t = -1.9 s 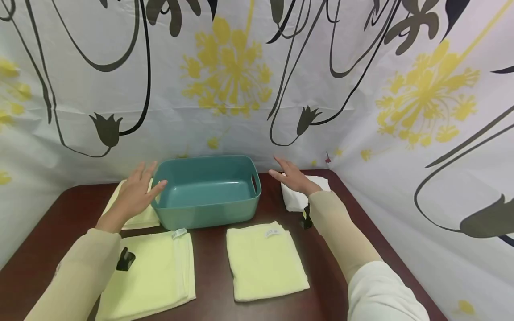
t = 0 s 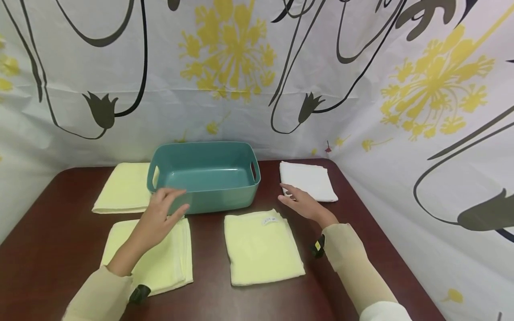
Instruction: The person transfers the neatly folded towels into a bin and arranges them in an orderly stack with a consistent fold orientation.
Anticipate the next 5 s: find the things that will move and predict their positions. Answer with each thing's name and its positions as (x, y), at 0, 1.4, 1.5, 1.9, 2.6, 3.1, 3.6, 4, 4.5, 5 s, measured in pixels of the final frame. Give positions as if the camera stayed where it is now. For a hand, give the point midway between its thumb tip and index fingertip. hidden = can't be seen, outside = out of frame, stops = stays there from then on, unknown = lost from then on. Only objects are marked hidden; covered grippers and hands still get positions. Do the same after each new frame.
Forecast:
left hand: (191, 199) (218, 217) (220, 218) (227, 223) (233, 231) (237, 232) (241, 233) (245, 236) stops
right hand: (284, 190) (293, 210) (294, 211) (294, 215) (292, 224) (289, 229) (286, 232) stops

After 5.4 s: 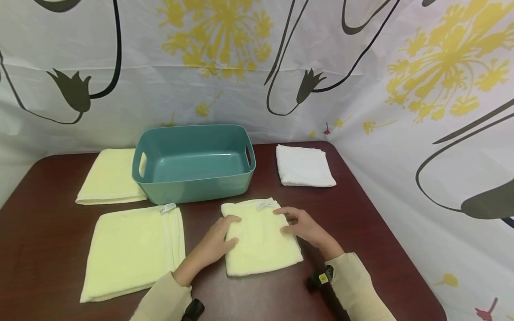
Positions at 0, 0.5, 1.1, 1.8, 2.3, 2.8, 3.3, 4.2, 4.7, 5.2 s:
folded pale yellow towel: (259, 237) (260, 238) (259, 236) (261, 235) (259, 232) (258, 227) (257, 219) (246, 203) (234, 194) (222, 183)
left hand: (243, 229) (243, 229) (242, 227) (242, 225) (239, 222) (237, 216) (235, 209) (223, 193) (212, 185) (200, 173)
right hand: (281, 222) (282, 223) (284, 223) (287, 221) (287, 219) (287, 214) (286, 207) (276, 191) (266, 182) (254, 171)

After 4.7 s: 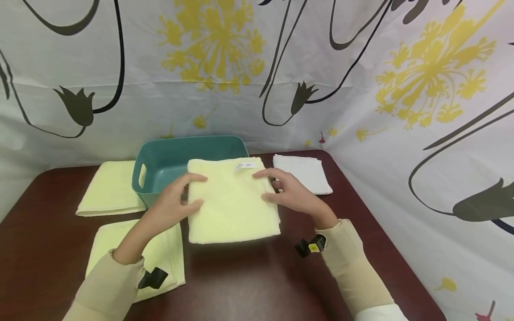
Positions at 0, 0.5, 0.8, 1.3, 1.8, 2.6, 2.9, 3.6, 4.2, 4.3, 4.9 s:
folded pale yellow towel: (231, 200) (220, 189) (213, 184) (205, 178) (200, 173) (195, 164) (193, 162) (193, 156) stops
left hand: (209, 191) (198, 181) (191, 175) (183, 169) (178, 163) (172, 155) (172, 151) (174, 146) stops
right hand: (262, 188) (250, 177) (244, 172) (236, 165) (231, 158) (224, 150) (223, 148) stops

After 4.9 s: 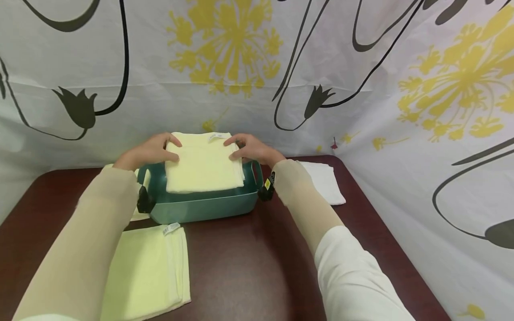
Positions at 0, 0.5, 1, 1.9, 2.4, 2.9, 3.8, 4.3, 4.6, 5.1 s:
folded pale yellow towel: (203, 161) (202, 164) (204, 169) (204, 178) (204, 182) stops
left hand: (184, 151) (184, 156) (187, 162) (189, 175) (189, 180) (191, 183) (187, 178) (188, 169) (190, 163) (189, 160)
right hand: (230, 151) (229, 154) (228, 160) (227, 171) (229, 177) (230, 179) (232, 176) (235, 167) (234, 163) (235, 162)

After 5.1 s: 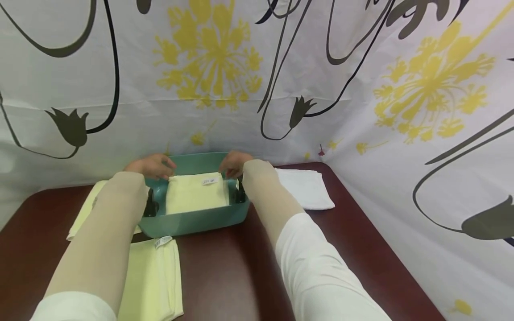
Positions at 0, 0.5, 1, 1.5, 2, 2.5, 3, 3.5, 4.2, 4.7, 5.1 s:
left hand: (179, 171) (178, 172) (181, 171) (175, 177) (183, 188) (181, 198) (175, 210) (166, 219) (148, 233) (134, 243) (128, 251)
right hand: (223, 171) (227, 170) (226, 170) (226, 174) (229, 182) (232, 188) (231, 200) (221, 218) (211, 231) (205, 240) (203, 246)

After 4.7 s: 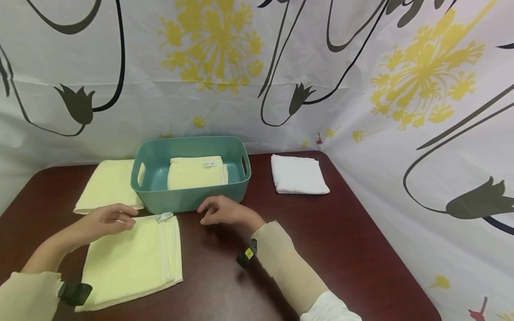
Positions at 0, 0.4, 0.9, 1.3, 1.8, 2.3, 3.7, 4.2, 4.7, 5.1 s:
left hand: (138, 217) (132, 225) (122, 234) (109, 242) (94, 248) (92, 252) (113, 246) (115, 245) stops
right hand: (205, 218) (203, 223) (196, 230) (192, 236) (186, 242) (181, 245) (169, 248) (162, 247) stops

